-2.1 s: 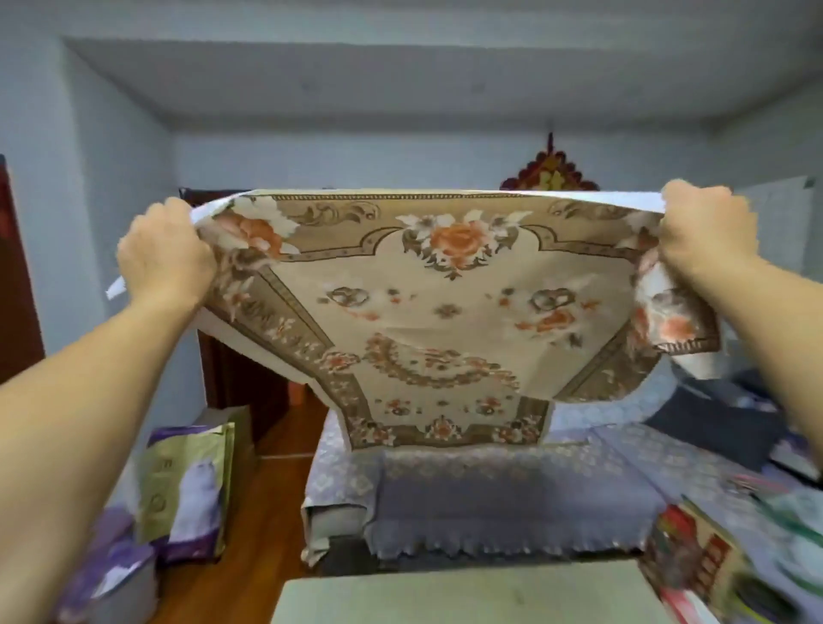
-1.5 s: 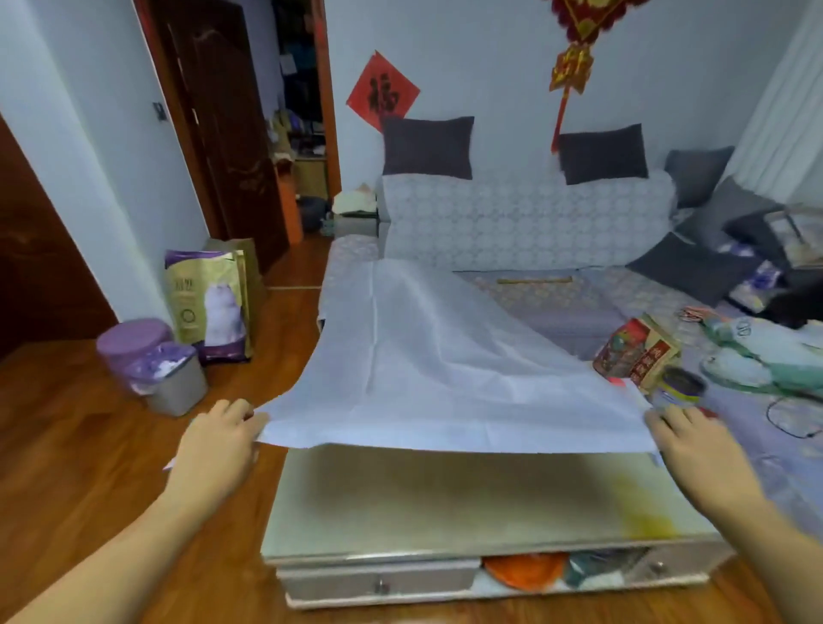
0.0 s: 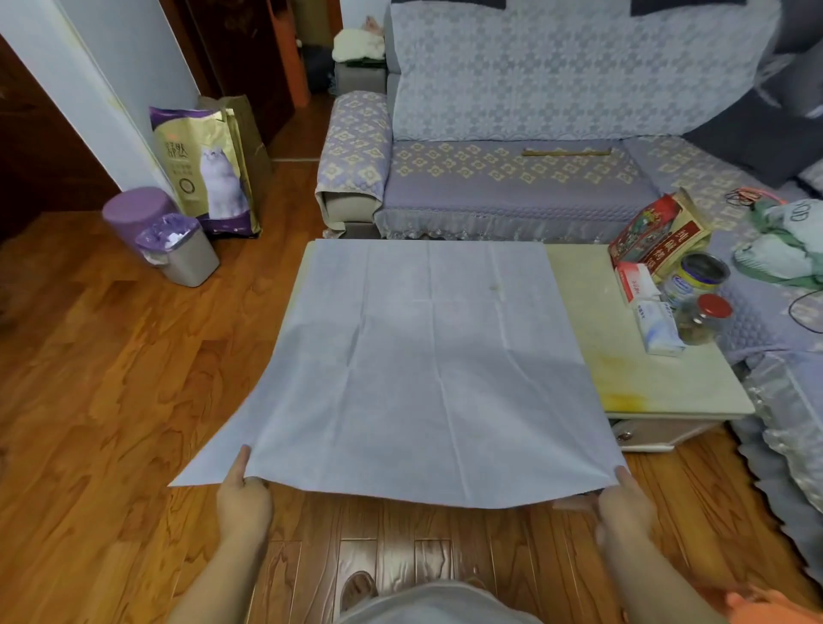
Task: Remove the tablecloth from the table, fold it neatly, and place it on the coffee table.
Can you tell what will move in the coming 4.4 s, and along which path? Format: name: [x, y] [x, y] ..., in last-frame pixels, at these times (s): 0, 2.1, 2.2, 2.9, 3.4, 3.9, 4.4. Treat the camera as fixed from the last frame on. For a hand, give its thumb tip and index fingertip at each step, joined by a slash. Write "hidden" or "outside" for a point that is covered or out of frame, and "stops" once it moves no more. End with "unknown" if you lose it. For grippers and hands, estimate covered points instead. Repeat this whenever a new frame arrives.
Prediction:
beige floral tablecloth: [431, 373] [444, 322] [440, 304] [435, 303] [435, 290] [432, 279] [431, 267]
left hand: [246, 484]/[239, 450] [280, 323]/[283, 319] [297, 293]/[300, 292] [406, 346]/[400, 338] [398, 308]/[390, 300] [412, 314]/[406, 310] [411, 300]/[406, 291]
right hand: [601, 496]/[611, 470] [599, 299]/[593, 296] [583, 282]/[572, 281] [483, 332]/[490, 329] [477, 306]/[485, 297] [470, 313]/[477, 309] [460, 298]/[467, 291]

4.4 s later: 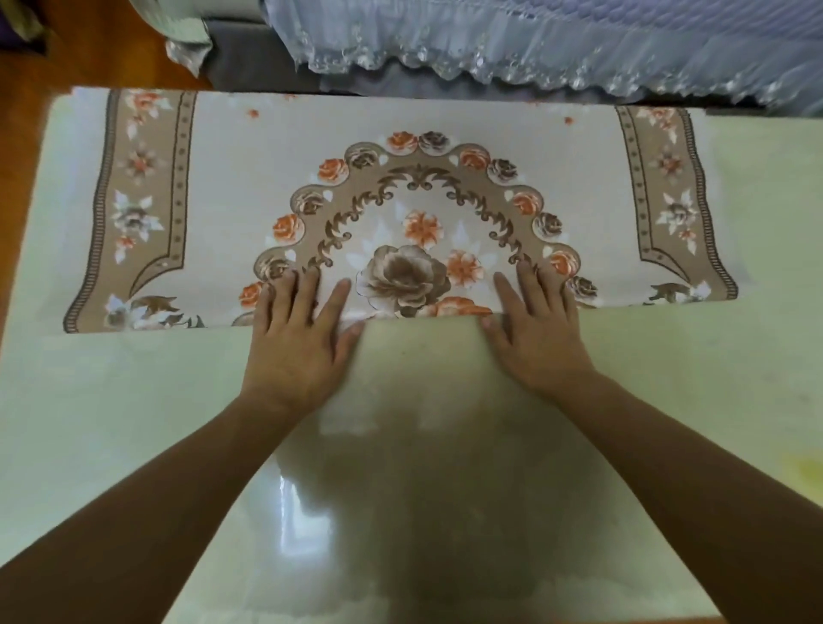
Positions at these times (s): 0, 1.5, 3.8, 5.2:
beige floral tablecloth: [409, 212] [399, 194] [448, 384] [447, 580]
left hand: [353, 322]/[341, 281] [323, 289]/[319, 255] outside outside
right hand: [488, 314]/[502, 274] [495, 294]/[499, 259] outside/[633, 608] outside/[798, 472]

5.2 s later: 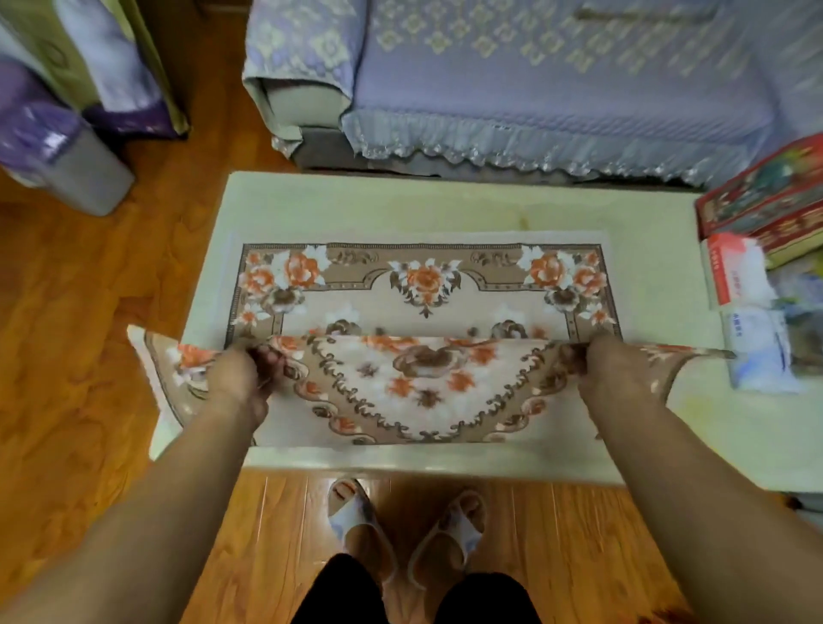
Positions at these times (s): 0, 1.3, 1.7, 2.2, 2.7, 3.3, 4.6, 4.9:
beige floral tablecloth: [422, 354] [404, 313] [409, 304] [409, 303] [410, 301] [410, 304] [441, 306] [422, 306]
left hand: [256, 342]/[267, 343] [314, 248]/[313, 241] [312, 234]/[312, 231] [312, 229]/[313, 227] [361, 242]/[357, 220] [446, 274]/[448, 253] [475, 259]/[470, 241] [353, 264]/[340, 244]
right hand: [592, 335]/[588, 341] [464, 248]/[464, 248] [461, 236]/[460, 236] [462, 234]/[463, 233] [454, 234]/[455, 223] [545, 266]/[560, 258] [485, 258]/[494, 239] [484, 257]/[493, 238]

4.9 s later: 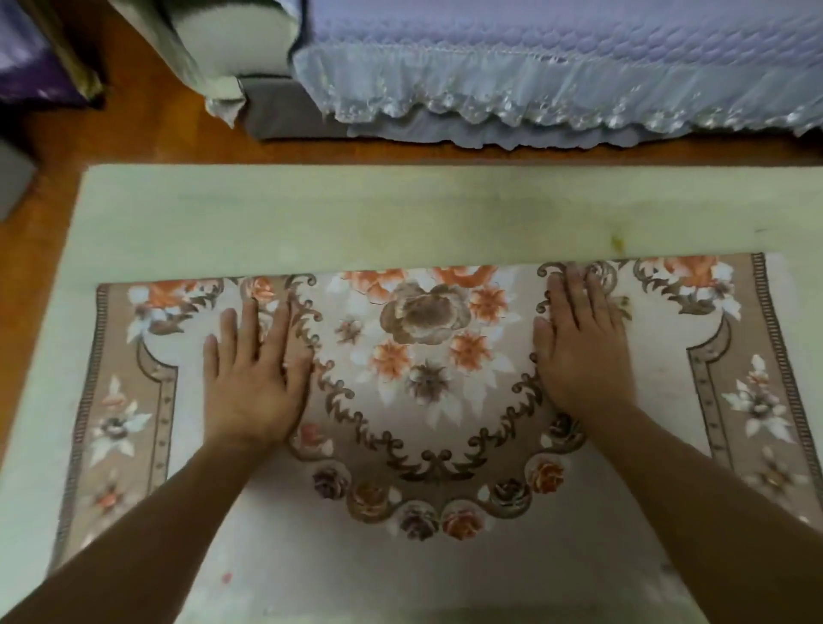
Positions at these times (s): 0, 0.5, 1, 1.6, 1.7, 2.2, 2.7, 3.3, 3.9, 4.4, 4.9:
beige floral tablecloth: [431, 425] [354, 428] [276, 435] [361, 428] [365, 421] [426, 422] [472, 424] [412, 432] [237, 471] [192, 462] [223, 457]
left hand: [298, 347]/[275, 302] [217, 355]/[201, 315] [86, 385]/[49, 338] [204, 537]/[196, 475] [204, 540]/[198, 476] [471, 547]/[454, 482] [479, 552]/[454, 481] [487, 565]/[469, 482] outside/[68, 533] [45, 545]/[63, 539] [45, 557]/[47, 555]
right hand: [547, 319]/[562, 276] [284, 321]/[309, 280] [279, 320]/[305, 280] [300, 541]/[317, 480] [411, 527]/[430, 469] [615, 526]/[633, 467] outside outside [173, 576]/[176, 528] [245, 498]/[274, 449] [361, 455]/[399, 399]

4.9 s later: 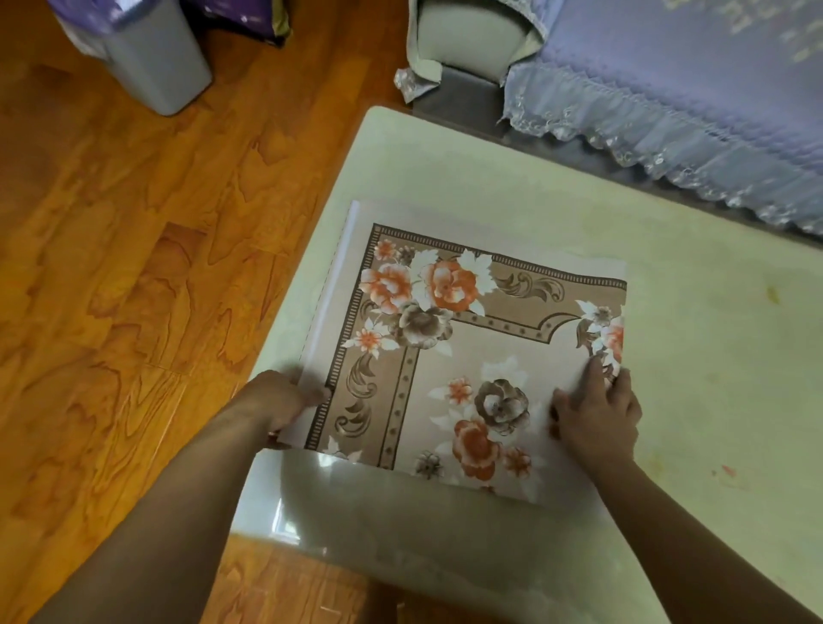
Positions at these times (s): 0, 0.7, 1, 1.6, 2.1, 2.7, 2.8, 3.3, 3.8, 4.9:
beige floral tablecloth: [463, 360] [455, 364] [444, 372] [433, 360] [431, 358] [433, 355] [433, 355] [438, 357] [435, 357] [442, 361]
left hand: [325, 392]/[317, 393] [301, 397]/[318, 403] [302, 378]/[316, 389] [302, 398]/[306, 375] [302, 388]/[295, 388] [291, 402]/[294, 404] [288, 402]/[295, 406] [289, 391]/[294, 392] [300, 385]/[306, 401] [357, 383]/[345, 351]
right hand: [560, 392]/[599, 359] [435, 279]/[443, 239] [370, 210]/[369, 199] [357, 209]/[347, 210] [373, 217]/[383, 220] [380, 208]/[388, 217] [378, 208]/[387, 215] [386, 209]/[392, 209] [382, 208]/[381, 198] [371, 200]/[380, 196]

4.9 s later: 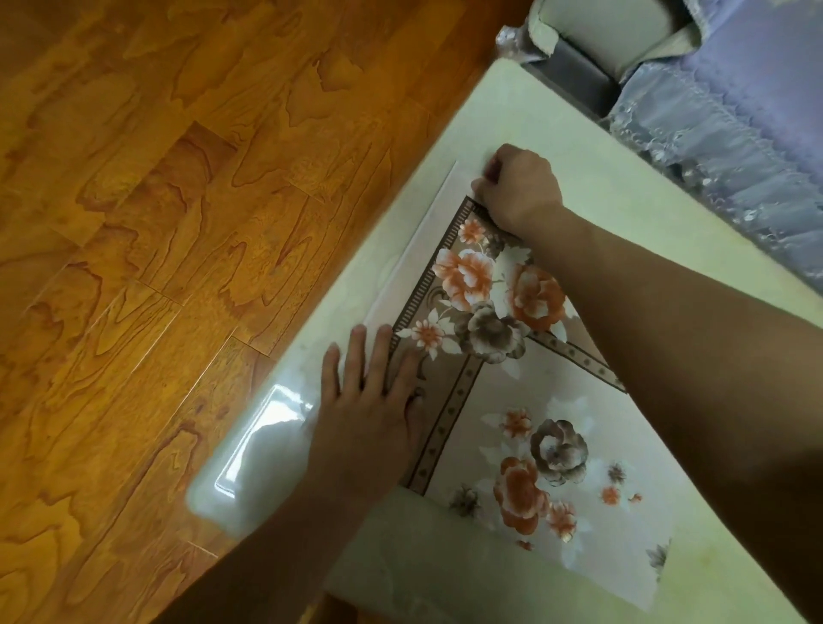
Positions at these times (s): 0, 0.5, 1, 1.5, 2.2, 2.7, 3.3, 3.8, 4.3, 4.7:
left hand: [417, 392]/[406, 348] [412, 317]/[388, 263] [433, 283]/[417, 205] [423, 356]/[456, 300] [438, 341]/[466, 295] [436, 350]/[465, 310] [451, 321]/[465, 303] [422, 240]/[419, 234] [421, 288]/[413, 224] [404, 261]/[412, 233]
right hand: [480, 174]/[490, 172] [499, 207]/[509, 209] [524, 268]/[526, 276] [489, 184]/[490, 179] [483, 189]/[489, 182] [483, 183]/[486, 183] [474, 172]/[490, 159] [544, 224]/[564, 239] [562, 226]/[561, 231] [514, 197]/[515, 189]

